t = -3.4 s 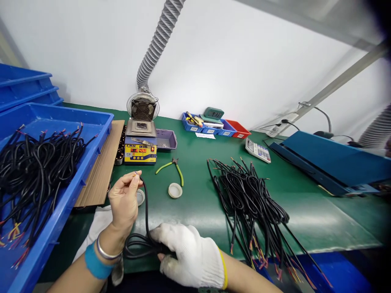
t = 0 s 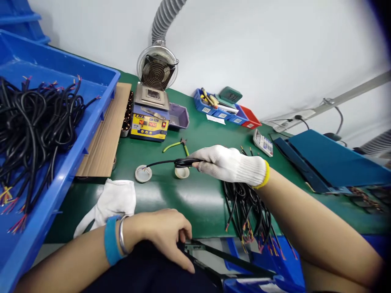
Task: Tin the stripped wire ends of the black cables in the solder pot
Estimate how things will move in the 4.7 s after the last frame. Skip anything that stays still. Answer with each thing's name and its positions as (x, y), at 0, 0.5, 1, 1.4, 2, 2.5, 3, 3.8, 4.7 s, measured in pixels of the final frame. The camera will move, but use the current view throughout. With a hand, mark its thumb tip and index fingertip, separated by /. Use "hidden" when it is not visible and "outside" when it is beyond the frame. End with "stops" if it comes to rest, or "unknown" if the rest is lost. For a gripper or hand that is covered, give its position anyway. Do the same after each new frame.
coiled black cable: (189, 162) (177, 163) (194, 91) (174, 64) (204, 49) (220, 116) (219, 150) (211, 159) (261, 160)
left hand: (191, 282)/(192, 246) (189, 279)/(191, 244) (194, 280)/(194, 243) (192, 267)/(192, 231) (193, 208)/(191, 194) (192, 182)/(191, 189) (197, 199)/(196, 209) (203, 237)/(215, 255) (205, 205)/(204, 213)
right hand: (197, 164)/(187, 165) (185, 165)/(180, 165) (200, 98)/(192, 90) (184, 77)/(177, 72) (204, 57)/(195, 58) (218, 105)/(216, 110) (225, 147)/(214, 140) (201, 160)/(194, 147) (250, 158)/(248, 148)

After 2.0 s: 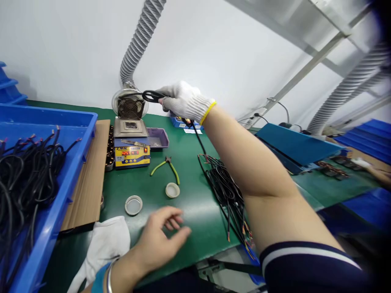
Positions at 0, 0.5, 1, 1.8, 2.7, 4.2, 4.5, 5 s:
coiled black cable: (159, 98) (185, 141) (194, 168) (189, 178) (226, 171) (229, 174) (226, 176) (209, 180)
left hand: (184, 233)/(181, 217) (178, 205)/(181, 212) (186, 222)/(188, 233) (200, 262)/(215, 279) (192, 227)/(194, 235) (184, 216)/(180, 221) (174, 208)/(167, 209) (156, 199)/(150, 197)
right hand: (160, 103)/(154, 103) (182, 132)/(182, 136) (198, 164)/(189, 159) (181, 182)/(174, 170) (219, 170)/(217, 160) (222, 171)/(221, 162) (217, 173)/(218, 164) (202, 178)/(201, 169)

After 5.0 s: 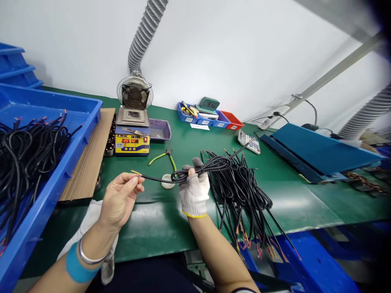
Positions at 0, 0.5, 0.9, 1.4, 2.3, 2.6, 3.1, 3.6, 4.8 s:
coiled black cable: (199, 169) (207, 151) (171, 149) (166, 151) (151, 62) (155, 65) (127, 71) (24, 146) hidden
left hand: (141, 179)/(137, 178) (173, 285)/(174, 268) outside/(179, 261) outside/(178, 260) (175, 249)/(176, 231) (176, 249)/(176, 231) (177, 253)/(176, 231) (173, 233)/(174, 227) (147, 179)/(142, 188)
right hand: (194, 168)/(197, 161) (197, 150)/(202, 141) (160, 152)/(166, 141) (154, 155)/(160, 144) (143, 72)/(149, 57) (146, 73)/(156, 58) (112, 64)/(117, 65) (3, 167)/(12, 137) (202, 227)/(194, 222)

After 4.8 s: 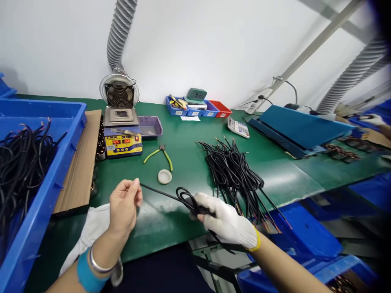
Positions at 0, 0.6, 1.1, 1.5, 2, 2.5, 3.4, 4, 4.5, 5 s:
coiled black cable: (195, 207) (194, 219) (168, 238) (172, 229) (198, 171) (159, 174) (146, 174) (130, 78) (123, 82) (177, 96)
left hand: (141, 180)/(138, 189) (144, 181)/(141, 182) (138, 180)/(136, 181) (135, 179)/(131, 180) (184, 266)/(180, 243) (180, 266)/(177, 244) (180, 266)/(177, 246) (180, 261)/(176, 239) (179, 254)/(175, 234) (174, 219)/(170, 212)
right hand: (202, 217)/(193, 213) (206, 233)/(195, 230) (184, 259)/(175, 248) (186, 247)/(171, 240) (190, 174)/(199, 181) (153, 178)/(161, 184) (141, 179)/(155, 179) (130, 88)/(136, 90) (124, 88)/(128, 90) (160, 86)/(167, 99)

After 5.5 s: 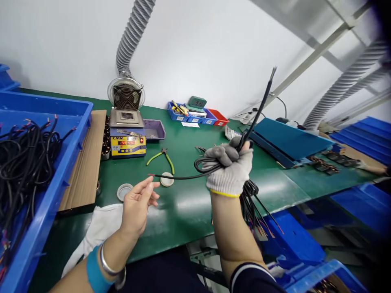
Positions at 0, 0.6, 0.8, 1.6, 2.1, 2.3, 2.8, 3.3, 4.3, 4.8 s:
coiled black cable: (220, 161) (203, 188) (201, 194) (209, 206) (225, 190) (219, 184) (216, 181) (196, 170) (174, 151) (169, 153)
left hand: (154, 183)/(153, 177) (148, 180)/(146, 180) (151, 182)/(148, 179) (150, 180)/(147, 184) (157, 180)/(162, 182) (170, 195)/(170, 201) (176, 220)/(172, 221) (182, 241)/(183, 247) (178, 250)/(164, 238) (179, 255)/(165, 243)
right hand: (247, 142)/(238, 142) (223, 170)/(217, 172) (220, 174)/(213, 176) (208, 191)/(205, 187) (232, 171)/(227, 169) (221, 169)/(218, 165) (217, 165)/(215, 162) (192, 159)/(191, 155) (174, 145)/(174, 141) (165, 145)/(166, 145)

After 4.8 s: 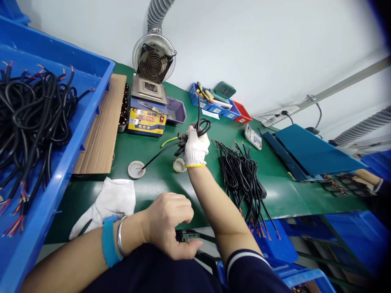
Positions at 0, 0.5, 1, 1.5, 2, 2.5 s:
coiled black cable: (192, 137) (214, 107) (225, 135) (223, 149) (222, 150) (226, 151)
left hand: (198, 242)/(184, 228) (198, 235)/(188, 225) (159, 158)/(161, 157) (179, 168)/(176, 172) (179, 169)/(177, 173) (177, 176)/(179, 170)
right hand: (192, 126)/(191, 126) (220, 93)/(217, 94) (234, 118)/(230, 118) (230, 133)/(226, 132) (228, 134)/(224, 134) (233, 134)/(229, 134)

